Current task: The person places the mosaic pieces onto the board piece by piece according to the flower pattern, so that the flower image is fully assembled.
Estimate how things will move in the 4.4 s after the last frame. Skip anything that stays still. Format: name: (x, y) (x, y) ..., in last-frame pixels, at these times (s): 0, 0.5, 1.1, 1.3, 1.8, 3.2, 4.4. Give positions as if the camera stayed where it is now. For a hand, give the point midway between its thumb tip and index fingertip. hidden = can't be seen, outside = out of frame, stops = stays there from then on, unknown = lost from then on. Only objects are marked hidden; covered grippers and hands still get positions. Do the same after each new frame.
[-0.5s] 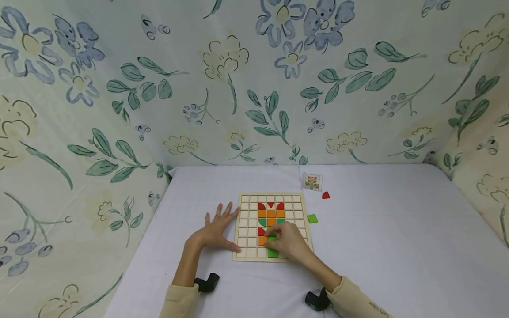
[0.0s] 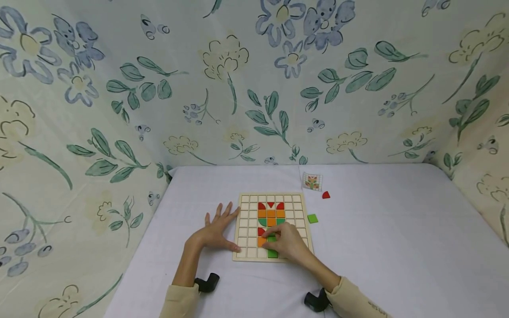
red quarter-circle mosaic piece: (325, 195) (325, 195) (325, 195) (325, 195) (322, 201) (262, 237) (252, 240)
right hand: (266, 244) (279, 231) (330, 200) (335, 199) (327, 202) (267, 240) (257, 244)

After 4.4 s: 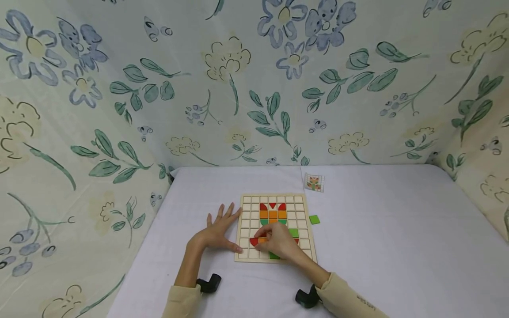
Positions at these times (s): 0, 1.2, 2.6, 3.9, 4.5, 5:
green square mosaic piece: (314, 219) (313, 219) (293, 216) (256, 232) stops
right hand: (259, 244) (316, 216) (298, 219) (260, 232) stops

